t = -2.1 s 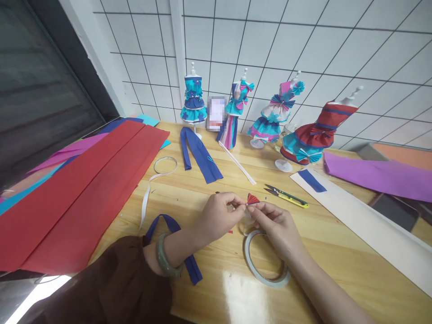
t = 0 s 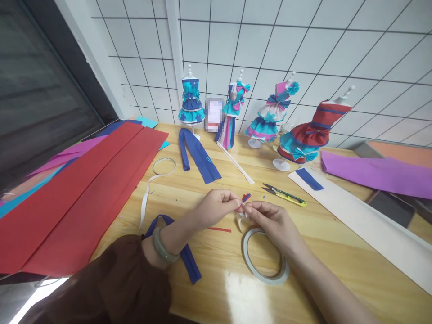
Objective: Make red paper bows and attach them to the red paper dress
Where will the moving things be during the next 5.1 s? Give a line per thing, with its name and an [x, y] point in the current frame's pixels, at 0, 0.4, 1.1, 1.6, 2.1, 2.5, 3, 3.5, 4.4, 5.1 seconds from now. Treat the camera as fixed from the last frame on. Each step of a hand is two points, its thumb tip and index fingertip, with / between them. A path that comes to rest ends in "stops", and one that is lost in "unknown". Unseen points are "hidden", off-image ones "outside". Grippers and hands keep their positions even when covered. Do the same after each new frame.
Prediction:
small red and blue paper bow: [244, 201] [242, 199] [245, 200] [244, 197] [240, 196] [238, 191] [237, 192] [244, 203] [253, 224] [253, 221]
yellow and black thread snips: [285, 195] [285, 195] [285, 195] [285, 195] [285, 195] [285, 195] [281, 196] [268, 217] [268, 229] [265, 231]
white double-sided tape roll: [265, 256] [265, 256] [265, 256] [265, 256] [264, 258] [253, 240] stops
left hand: [243, 203]/[244, 210] [239, 201]/[241, 208] [240, 204]/[241, 209] [243, 200]/[244, 205] [242, 196]/[246, 202] [239, 191]/[243, 196] [237, 191]/[244, 197] [245, 203]/[247, 210] [255, 225]/[249, 229] [253, 221]/[250, 226]
right hand: [247, 209]/[242, 212] [245, 208]/[244, 213] [246, 209]/[243, 213] [248, 208]/[248, 220] [250, 207]/[243, 195] [267, 197]/[263, 185] [277, 196]/[272, 195] [269, 219]/[261, 221] [266, 228]/[275, 245] [266, 232]/[254, 237]

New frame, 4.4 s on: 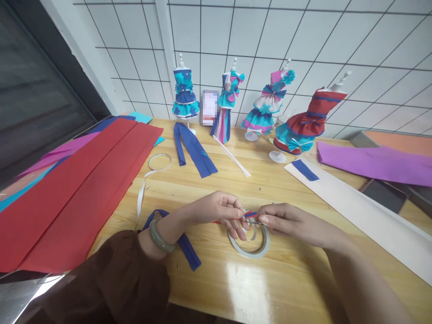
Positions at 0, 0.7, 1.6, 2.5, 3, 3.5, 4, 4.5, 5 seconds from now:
small red and blue paper bow: [248, 215] [247, 212] [230, 182] [218, 170] [203, 162] [241, 189] [243, 192] [245, 198] [244, 205]
yellow and black thread snips: [262, 220] [259, 221] [275, 190] stops
white double-sided tape roll: [248, 235] [248, 235] [248, 235] [247, 232] [232, 222] stops
left hand: [249, 216]/[244, 220] [248, 213]/[245, 217] [229, 184]/[229, 186] [218, 172]/[217, 175] [202, 163]/[205, 165] [239, 190]/[241, 197] [242, 193]/[242, 202] [243, 198]/[243, 207] [245, 206]/[244, 214]
right hand: [261, 219]/[270, 235] [260, 222]/[249, 228] [266, 193]/[262, 184] [243, 201]/[238, 194] [250, 197]/[244, 186] [250, 199]/[245, 195] [245, 199]/[243, 200] [246, 204]/[241, 202] [246, 211]/[246, 213]

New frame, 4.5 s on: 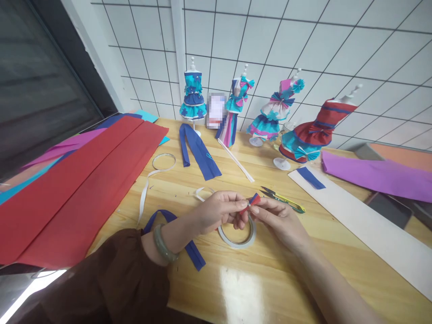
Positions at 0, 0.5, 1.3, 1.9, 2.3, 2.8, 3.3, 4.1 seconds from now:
small red and blue paper bow: [250, 203] [249, 211] [247, 216] [251, 215] [259, 206] [251, 200] [248, 202] [247, 202]
left hand: [249, 204]/[248, 213] [251, 212]/[249, 220] [246, 215]/[249, 226] [249, 211]/[248, 232] [254, 207]/[252, 204] [249, 205]/[251, 203] [245, 202]/[249, 204] [245, 203]/[248, 196]
right hand: [251, 210]/[247, 208] [252, 217]/[252, 219] [248, 219]/[250, 217] [252, 216]/[255, 215] [255, 210]/[256, 208] [256, 208]/[253, 195] [254, 208]/[250, 204] [254, 209]/[249, 207]

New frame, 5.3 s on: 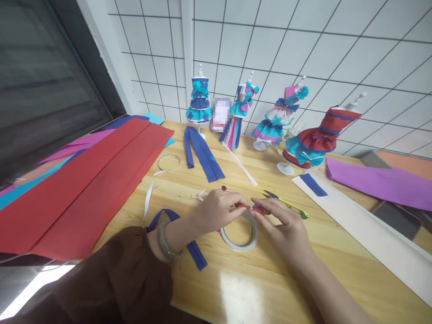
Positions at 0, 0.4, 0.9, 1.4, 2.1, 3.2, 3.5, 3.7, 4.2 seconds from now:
small red and blue paper bow: [250, 208] [249, 208] [252, 204] [249, 207] [251, 202] [250, 201] [250, 200] [250, 201] [246, 199]
left hand: [245, 207]/[246, 208] [245, 207]/[246, 209] [252, 210]/[249, 195] [248, 206]/[247, 202] [248, 202]/[247, 199] [249, 202]/[246, 199] [243, 193]/[245, 190] [245, 193]/[247, 196] [247, 199]/[246, 200]
right hand: [255, 214]/[251, 204] [254, 213]/[251, 214] [257, 208]/[254, 209] [254, 213]/[248, 209] [259, 207]/[254, 192] [257, 205]/[256, 194] [258, 203]/[256, 194] [256, 205]/[256, 194] [274, 199]/[270, 191]

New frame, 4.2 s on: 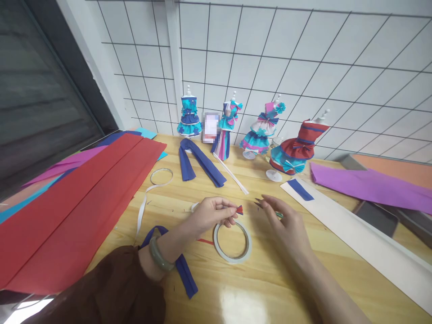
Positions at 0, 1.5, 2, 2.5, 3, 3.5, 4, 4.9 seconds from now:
small red and blue paper bow: [237, 210] [242, 217] [242, 219] [241, 218] [239, 213] [239, 208] [240, 217] [244, 217]
yellow and black thread snips: [276, 212] [253, 219] [253, 220] [253, 219] [258, 216] [270, 210] [277, 218] [277, 218]
left hand: [238, 210]/[238, 210] [239, 217]/[242, 216] [240, 219]/[243, 218] [239, 219]/[242, 217] [236, 212]/[241, 211] [238, 210]/[241, 207] [247, 220]/[248, 217] [241, 208]/[243, 212]
right hand: [264, 207]/[260, 200] [252, 219]/[254, 233] [251, 221]/[250, 233] [251, 220]/[254, 234] [257, 216]/[257, 227] [264, 210]/[267, 205] [245, 220]/[242, 207] [251, 218]/[248, 210]

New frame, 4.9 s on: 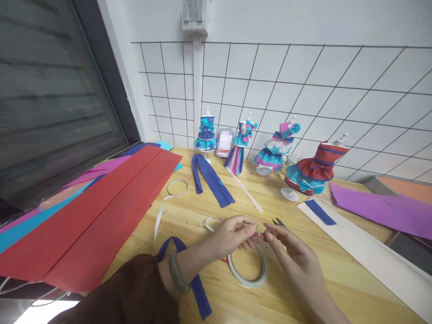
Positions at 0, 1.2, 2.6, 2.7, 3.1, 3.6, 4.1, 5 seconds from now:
small red and blue paper bow: [261, 236] [253, 234] [257, 230] [257, 229] [260, 229] [254, 226] [254, 228] [257, 236]
left hand: [258, 226]/[259, 230] [256, 237]/[258, 228] [256, 228]/[252, 221] [254, 226]/[250, 222] [260, 233]/[255, 226] [258, 231]/[256, 227] [258, 230]/[256, 228] [264, 243]/[261, 236]
right hand: [268, 238]/[264, 228] [260, 238]/[253, 235] [268, 228]/[262, 222] [266, 230]/[263, 222] [264, 234]/[262, 224] [260, 237]/[256, 226] [258, 235]/[255, 233] [261, 232]/[259, 236]

